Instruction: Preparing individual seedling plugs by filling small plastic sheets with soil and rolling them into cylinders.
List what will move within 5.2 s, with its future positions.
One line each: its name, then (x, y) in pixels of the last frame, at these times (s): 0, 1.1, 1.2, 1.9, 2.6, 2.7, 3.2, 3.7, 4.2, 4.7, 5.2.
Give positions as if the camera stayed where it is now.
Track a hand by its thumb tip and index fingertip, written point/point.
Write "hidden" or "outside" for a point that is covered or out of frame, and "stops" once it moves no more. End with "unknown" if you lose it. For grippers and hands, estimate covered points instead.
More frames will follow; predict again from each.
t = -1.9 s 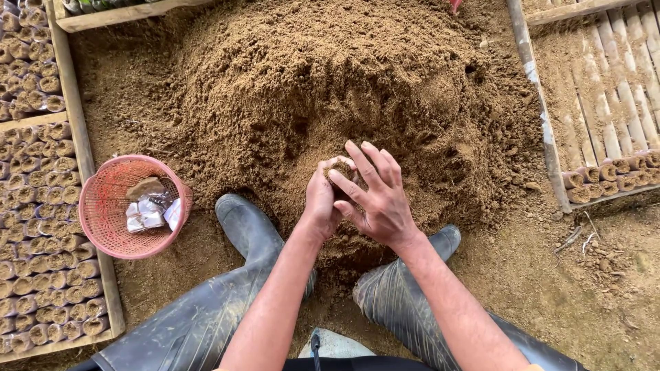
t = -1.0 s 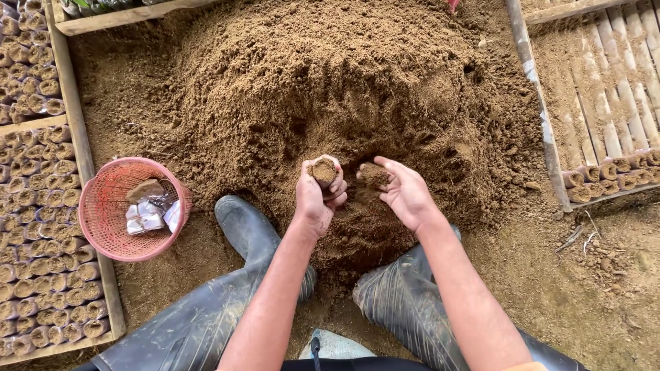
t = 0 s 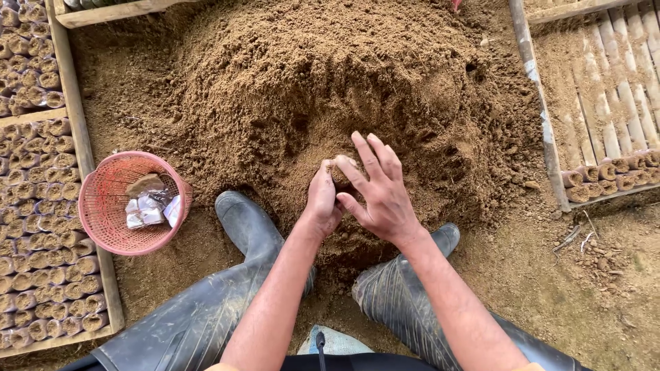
soil-filled plastic seedling plug: (339, 173) (340, 172) (340, 172) (337, 174) (337, 176) (336, 177) (336, 177) (337, 176) (333, 178) (326, 171) (306, 164)
left hand: (336, 157)/(347, 164) (335, 156)/(343, 163) (334, 156)/(344, 163) (334, 156)/(349, 175) (339, 158)/(341, 181) (340, 159)/(340, 182) (339, 155)/(344, 178) (332, 154)/(345, 168) (328, 155)/(343, 165) (321, 151)/(334, 161) (301, 149)/(318, 158)
right hand: (339, 194)/(334, 157) (344, 193)/(344, 155) (340, 195)/(335, 160) (353, 182)/(336, 172) (343, 185)/(338, 180) (342, 186)/(341, 182) (344, 184)/(337, 175) (356, 189)/(324, 172) (362, 183)/(333, 163) (369, 174)/(354, 145) (365, 183)/(357, 170)

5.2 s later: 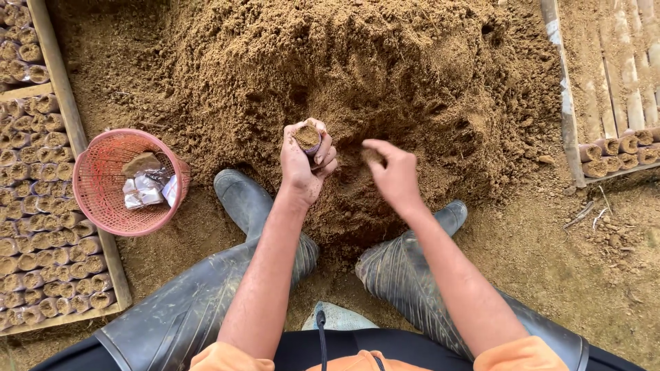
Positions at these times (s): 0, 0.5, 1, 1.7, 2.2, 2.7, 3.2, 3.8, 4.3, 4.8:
soil-filled plastic seedling plug: (307, 138) (328, 142) (344, 148) (346, 146) (342, 149) stops
left hand: (301, 121)/(319, 132) (313, 132)/(339, 131) (334, 128)/(350, 135) (335, 127)/(355, 133) (333, 134)/(345, 138) (330, 127)/(350, 137) (319, 125)/(352, 133) stops
right hand: (371, 158)/(362, 144) (405, 127)/(385, 119) (370, 155)/(360, 111) (356, 172)/(327, 145) (359, 162)/(339, 131) (337, 181)/(330, 139) (331, 188)/(326, 144) (343, 188)/(355, 135) (334, 190)/(329, 144) (337, 175)/(336, 138)

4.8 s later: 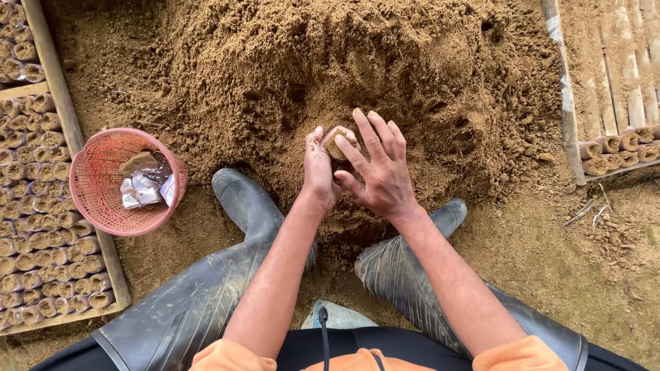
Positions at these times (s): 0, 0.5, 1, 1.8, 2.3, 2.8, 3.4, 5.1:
soil-filled plastic seedling plug: (338, 148) (338, 148) (350, 156) (410, 130) outside outside outside hidden
left hand: (317, 125)/(351, 134) (315, 119)/(347, 134) (321, 121)/(368, 138) (328, 116)/(360, 121) (413, 191)/(412, 187) (413, 205)/(402, 199) (474, 162)/(453, 155) unknown
right hand: (337, 175)/(335, 137) (336, 174)/(346, 127) (342, 173)/(338, 131) (397, 153)/(401, 146) (646, 165)/(645, 146) unknown

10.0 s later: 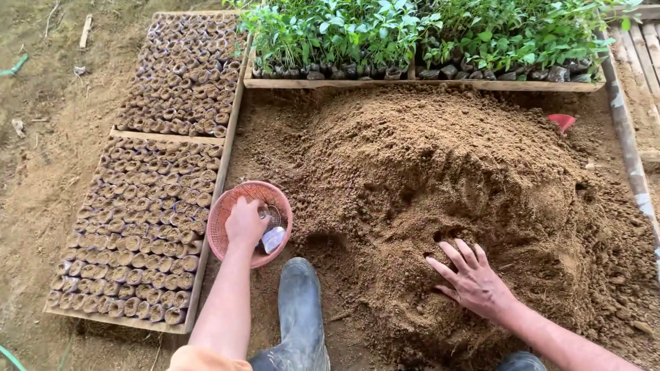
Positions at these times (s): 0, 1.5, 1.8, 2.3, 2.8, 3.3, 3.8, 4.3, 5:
small clear plastic sleeve: (268, 215) (423, 239) (465, 257) (482, 241) (506, 257) (492, 265) (480, 264) (486, 263) (443, 241)
left hand: (270, 216)/(263, 206) (415, 244)/(418, 213) (451, 252)/(453, 227) (465, 246)/(476, 209) (472, 223)/(471, 219) (465, 224)/(467, 233) (482, 265)/(476, 242) (485, 265)/(481, 236) (427, 221)/(423, 200)
right hand: (437, 290)/(429, 257) (470, 259)/(458, 244) (478, 261)/(465, 254) (480, 250)/(475, 244) (512, 257)/(494, 264) (495, 266)/(482, 275) (482, 267)/(466, 264) (456, 282)/(446, 264) (461, 297)/(442, 261)

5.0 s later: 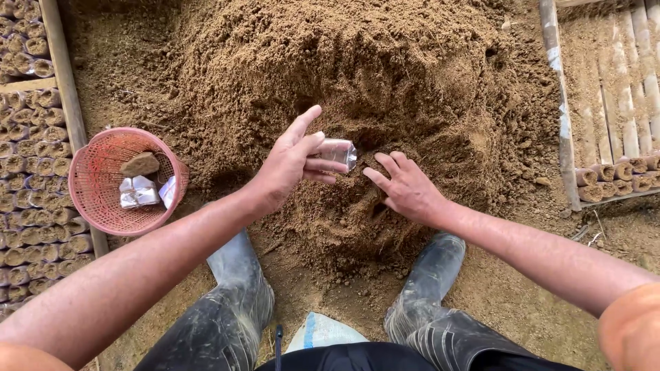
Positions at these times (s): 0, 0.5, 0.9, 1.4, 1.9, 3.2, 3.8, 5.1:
small clear plastic sleeve: (338, 155) (357, 168) (364, 163) (357, 165) (361, 164) (362, 162) (361, 159) (357, 165)
left hand: (321, 134)/(319, 107) (358, 218)/(356, 192) (368, 207)/(344, 195) (368, 208)/(345, 194) (364, 209)/(350, 194) (368, 201)/(353, 191) (373, 194)/(358, 185) (360, 205)/(343, 196)
right hand: (389, 200)/(365, 169) (386, 168)/(378, 164) (383, 174)/(365, 153) (382, 191)/(361, 157) (378, 203)/(377, 151) (398, 208)/(391, 154) (390, 181)/(376, 140) (378, 197)/(371, 159)

